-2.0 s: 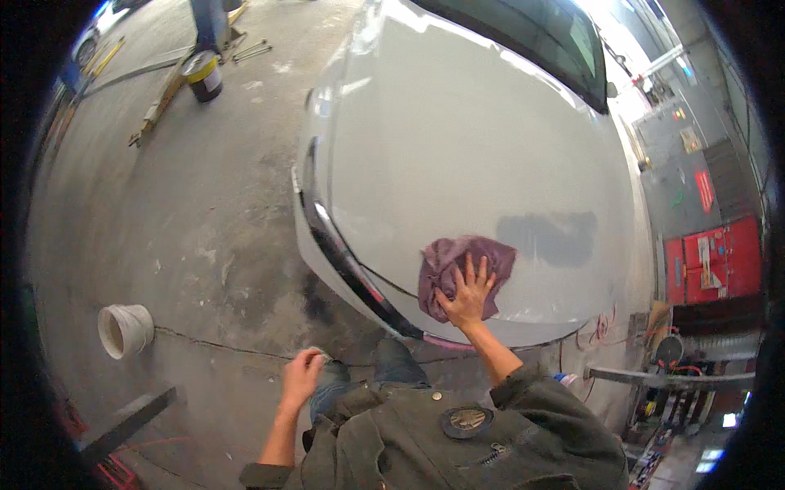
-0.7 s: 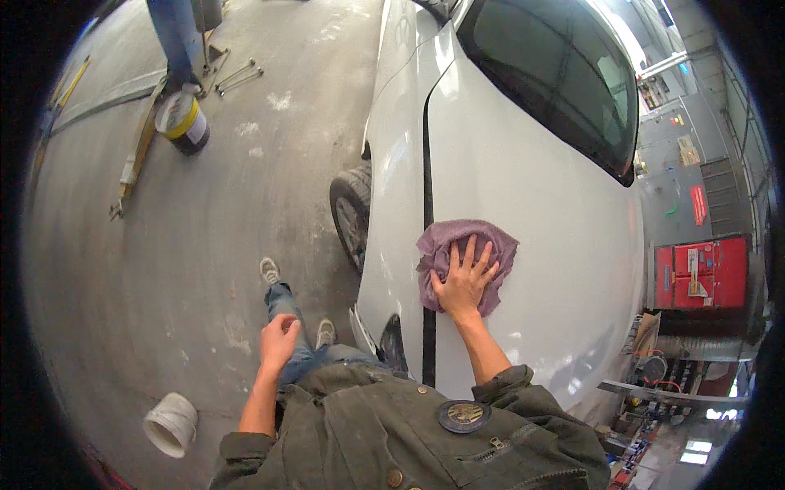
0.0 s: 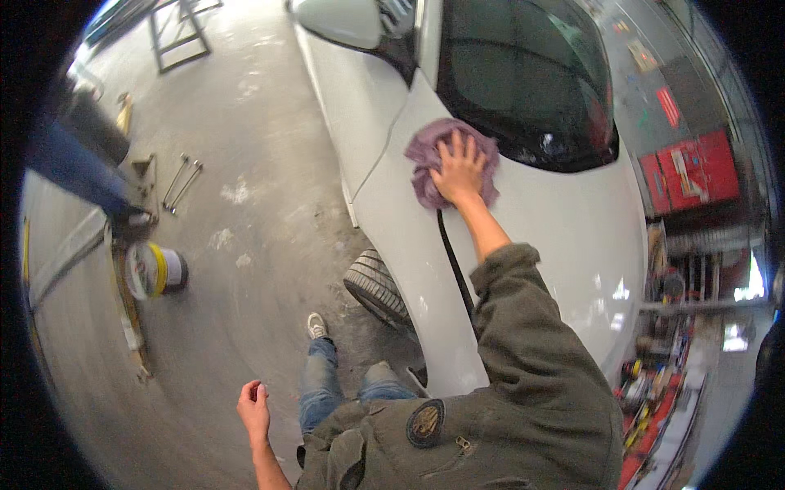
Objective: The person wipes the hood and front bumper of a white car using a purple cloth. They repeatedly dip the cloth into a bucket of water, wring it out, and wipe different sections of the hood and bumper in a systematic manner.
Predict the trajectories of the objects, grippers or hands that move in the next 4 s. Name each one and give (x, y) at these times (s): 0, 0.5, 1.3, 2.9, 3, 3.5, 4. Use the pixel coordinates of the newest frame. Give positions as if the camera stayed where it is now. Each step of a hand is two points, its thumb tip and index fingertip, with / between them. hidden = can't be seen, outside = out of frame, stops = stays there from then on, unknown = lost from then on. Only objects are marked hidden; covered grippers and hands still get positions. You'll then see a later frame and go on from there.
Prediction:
purple cloth: (453, 162) (535, 274) (474, 167) (612, 302) (609, 295) (599, 204) (607, 365)
left hand: (261, 386)/(259, 381) (323, 288)/(321, 283) (357, 228)/(353, 229) (415, 175)/(396, 178) (410, 178)/(390, 180) (418, 177)/(400, 179) (434, 172)/(418, 182)
right hand: (435, 174)/(444, 146) (552, 272)/(546, 253) (450, 186)/(466, 163) (613, 289)/(619, 294) (608, 283)/(616, 288) (595, 202)/(598, 201) (617, 348)/(613, 364)

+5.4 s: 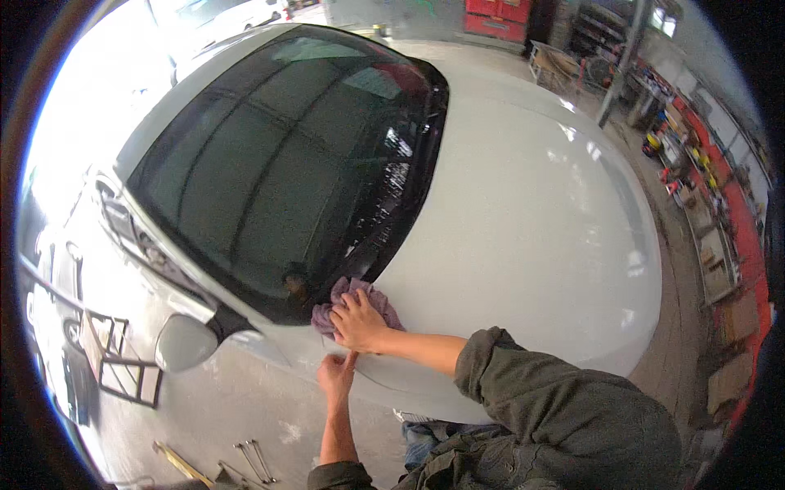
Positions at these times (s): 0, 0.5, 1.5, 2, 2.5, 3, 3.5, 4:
purple cloth: (355, 309) (414, 357) (318, 342) (403, 389) (521, 400) (601, 401) (551, 407) (564, 404)
left hand: (355, 356)/(345, 366) (394, 449)/(385, 448) outside (344, 488)/(345, 487) outside (416, 477)/(408, 471) (444, 446)/(438, 437) (493, 445)/(484, 439)
right hand: (335, 335)/(335, 314) (420, 379)/(406, 375) (319, 373)/(300, 363) (410, 404)/(398, 395) (526, 408)/(511, 403) (609, 392)/(611, 384) (551, 406)/(558, 406) (579, 393)/(569, 392)

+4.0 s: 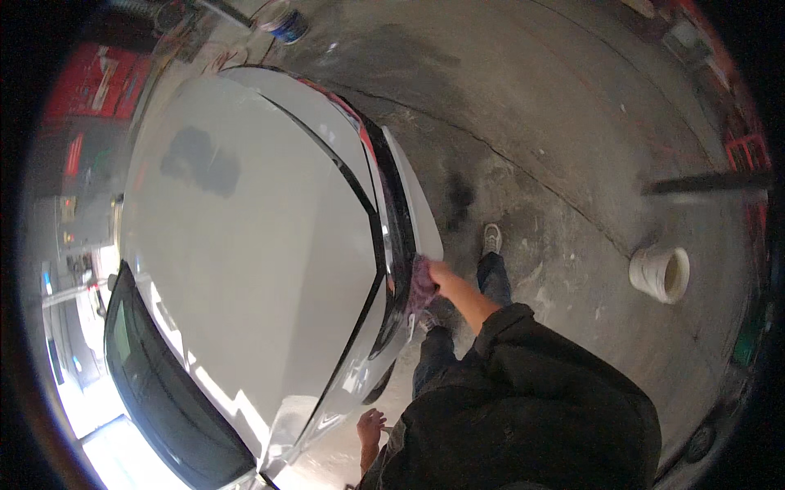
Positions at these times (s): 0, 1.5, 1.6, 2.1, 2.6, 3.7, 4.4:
purple cloth: (422, 284) (416, 368) (415, 374) (529, 162) (514, 114) outside outside
left hand: (378, 411)/(375, 406) (431, 425)/(427, 419) (431, 415)/(427, 409) (458, 271)/(451, 267) (453, 123)/(449, 125) (321, 24)/(325, 29) (273, 39)/(277, 41)
right hand: (424, 258)/(418, 263) (405, 356)/(404, 347) (411, 339)/(410, 342) (537, 133)/(518, 138) (490, 71)/(486, 85) outside outside

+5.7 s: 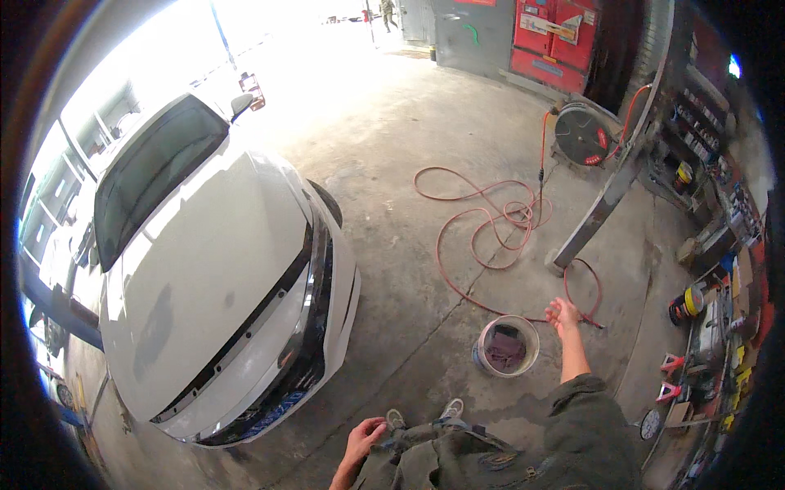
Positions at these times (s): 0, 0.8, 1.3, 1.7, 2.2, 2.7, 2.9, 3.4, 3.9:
left hand: (384, 425)/(384, 420) (345, 413)/(346, 408) (255, 340)/(262, 343) (257, 322)/(264, 324) (274, 308)/(283, 308) (275, 333)/(279, 334) (283, 316)/(287, 318) (298, 290)/(302, 289) (302, 162)/(309, 161)
right hand: (558, 299)/(557, 299) (490, 180)/(475, 166) (443, 307)/(439, 304) (461, 257)/(458, 257) (465, 214)/(461, 216) (439, 198)/(437, 201) (420, 180)/(420, 184) (420, 154)/(420, 157) (389, 94)/(389, 96)

